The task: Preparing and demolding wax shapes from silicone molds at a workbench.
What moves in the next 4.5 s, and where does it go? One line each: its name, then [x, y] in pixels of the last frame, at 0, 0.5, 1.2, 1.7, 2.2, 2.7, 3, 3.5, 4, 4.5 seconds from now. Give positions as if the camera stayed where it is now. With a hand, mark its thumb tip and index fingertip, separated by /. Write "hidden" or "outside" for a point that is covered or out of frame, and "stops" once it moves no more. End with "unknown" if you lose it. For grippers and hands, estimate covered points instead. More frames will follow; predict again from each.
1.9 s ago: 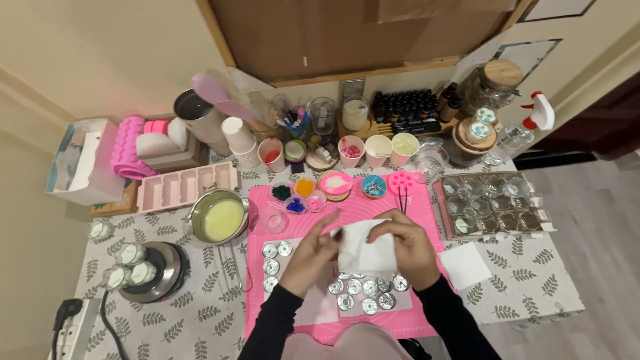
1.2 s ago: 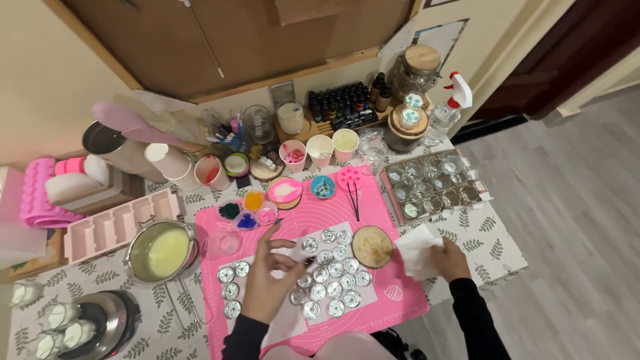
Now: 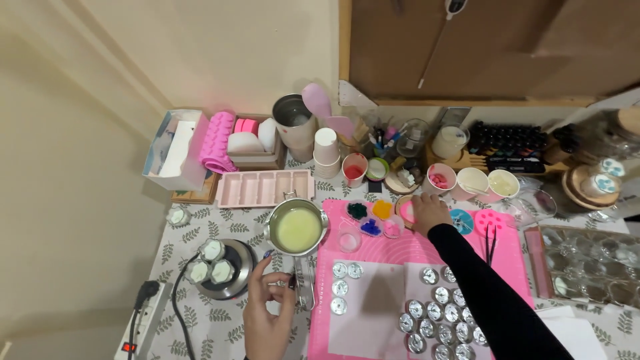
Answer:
pink oval silicone mold with white wax: [409, 210] [365, 239] [315, 253] [314, 253] [303, 255] [320, 256] [325, 253] [347, 271] [305, 278] [289, 270]
blue-handled scraping tool: hidden hidden hidden hidden hidden [395, 141] [420, 135] [447, 265] [334, 296] [317, 249]
left hand: [287, 290]/[268, 258] [337, 250]/[360, 258] [296, 239]/[325, 231] [292, 240]/[319, 230] [281, 241]/[306, 233] [299, 242]/[327, 235] [300, 242]/[332, 233] [323, 253]/[354, 242] [282, 257]/[317, 248] [272, 247]/[303, 243]
right hand: [414, 230]/[418, 201] [349, 252]/[376, 225] [391, 147]/[390, 130] [375, 148]/[376, 133] [413, 154]/[428, 132] [393, 146]/[395, 136] [441, 134]/[445, 130] [448, 293]/[439, 267] [349, 309]/[340, 287] [330, 258]/[323, 244]

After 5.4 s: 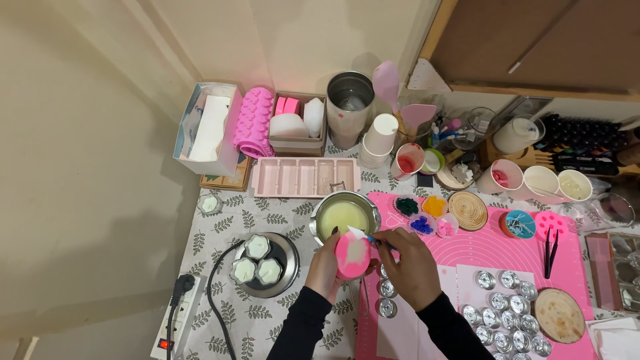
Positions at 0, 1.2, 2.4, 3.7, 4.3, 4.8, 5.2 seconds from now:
pink oval silicone mold with white wax: [352, 254] [346, 245] [341, 246] [344, 236] [344, 237] [343, 234] [340, 226]
blue-handled scraping tool: [372, 240] [372, 240] [362, 234] [370, 261] [366, 256] [363, 248] [367, 238]
left hand: [334, 234]/[354, 237] [331, 225]/[346, 231] [326, 225]/[341, 232] [330, 221]/[353, 221] [330, 223]/[352, 223] [327, 221]/[347, 220] [327, 210]/[340, 210]
right hand: [380, 245]/[375, 236] [369, 240]/[362, 232] [365, 239]/[362, 231] [371, 264]/[364, 253] [367, 260]/[361, 251] [364, 252]/[362, 245] [375, 240]/[370, 235]

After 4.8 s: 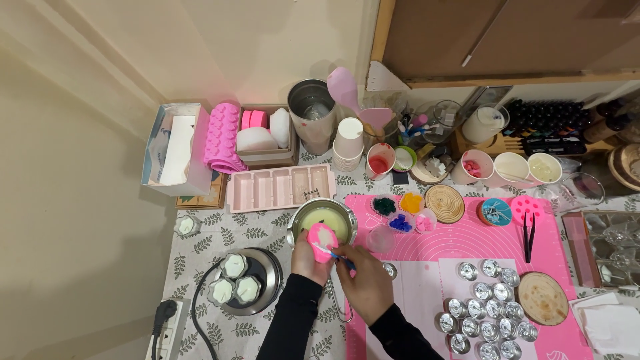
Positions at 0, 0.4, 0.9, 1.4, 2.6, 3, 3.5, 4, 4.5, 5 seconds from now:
pink oval silicone mold with white wax: [323, 242] [319, 234] [317, 229] [313, 230] [320, 239] [323, 245] [317, 245] [311, 244] [312, 244] [318, 243]
blue-handled scraping tool: [338, 257] [343, 245] [339, 252] [341, 258] [342, 257] [347, 245] [355, 241] [363, 252] [357, 244] [346, 239]
left hand: [306, 230]/[326, 227] [304, 220]/[318, 217] [303, 217]/[308, 205] [297, 220]/[302, 205] [304, 225]/[317, 214] [307, 231]/[320, 221] [299, 234]/[313, 228] [293, 231]/[314, 225] [292, 233]/[308, 227] [300, 232]/[308, 218]
right hand: [339, 261]/[337, 253] [350, 247]/[346, 241] [343, 253]/[341, 247] [343, 262]/[341, 254] [338, 258]/[333, 249] [343, 245]/[339, 238] [358, 244]/[363, 240] [367, 254]/[371, 253] [358, 252]/[358, 250] [337, 254]/[335, 255]

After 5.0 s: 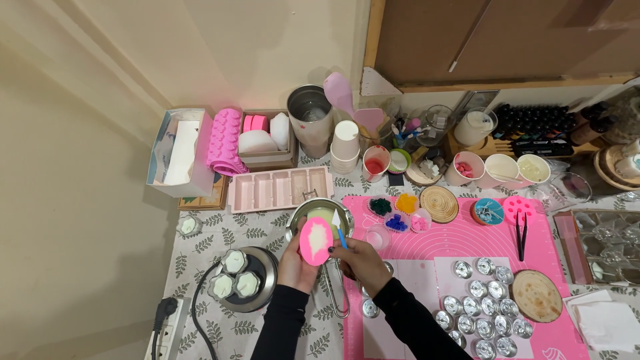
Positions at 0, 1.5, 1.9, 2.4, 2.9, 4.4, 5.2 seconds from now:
pink oval silicone mold with white wax: [316, 241] [329, 243] [338, 235] [337, 239] [318, 244] [315, 253] [371, 255]
blue-handled scraping tool: [342, 237] [350, 231] [361, 223] [361, 228] [347, 232] [439, 218] [483, 259]
left hand: [299, 231]/[306, 219] [305, 233]/[316, 226] [308, 233]/[307, 224] [316, 235]/[312, 229] [296, 233]/[316, 230] [295, 240]/[317, 236] [339, 259]/[358, 243]
right hand: [334, 251]/[332, 252] [349, 242]/[347, 249] [358, 236]/[354, 240] [356, 238]/[352, 243] [349, 237]/[342, 241] [437, 220]/[438, 213] [409, 274]/[389, 266]

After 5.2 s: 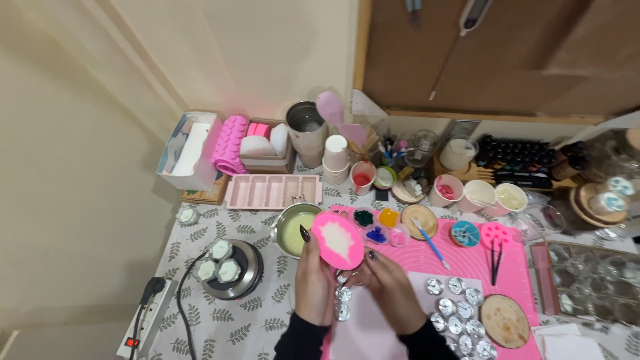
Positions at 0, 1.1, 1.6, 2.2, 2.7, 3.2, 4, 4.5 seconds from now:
pink oval silicone mold with white wax: [337, 240] [361, 270] [359, 280] [354, 278] [352, 275] [358, 271] [357, 257] [356, 256]
left hand: [307, 238]/[328, 229] [320, 260]/[345, 262] [356, 278]/[351, 264] [351, 272]/[347, 263] [347, 264]/[346, 251] [359, 272]/[356, 253] [355, 262]/[360, 249] [350, 259]/[359, 246]
right hand: [368, 261]/[352, 252] [402, 268]/[375, 265] [403, 280]/[377, 274] [397, 281]/[374, 278] [394, 276]/[375, 268] [392, 273]/[376, 268] [395, 265]/[380, 256] [393, 262]/[373, 250]

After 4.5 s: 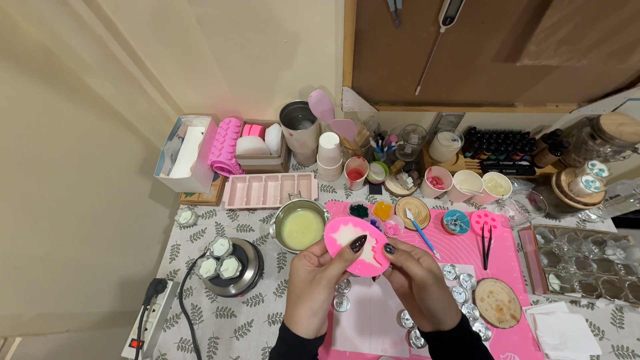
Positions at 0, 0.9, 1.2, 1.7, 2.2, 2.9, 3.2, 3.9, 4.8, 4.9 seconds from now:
pink oval silicone mold with white wax: [357, 246] [349, 248] [344, 251] [344, 247] [340, 248] [338, 244] [340, 242] [339, 245] [338, 252] [341, 259]
left hand: [352, 247]/[359, 236] [346, 248]/[351, 239] [340, 249]/[335, 234] [343, 248]/[343, 229] [334, 242]/[343, 235] [338, 242]/[341, 231] [334, 237]/[342, 229] [329, 240]/[342, 239] [331, 247]/[335, 237] [337, 257]/[339, 241]
right hand: [392, 250]/[373, 241] [381, 252]/[363, 250] [381, 253]/[359, 247] [370, 253]/[354, 246] [364, 257]/[348, 250] [364, 244]/[349, 240] [367, 243]/[349, 238] [366, 247]/[348, 242] [370, 236]/[353, 229] [373, 234]/[355, 227]

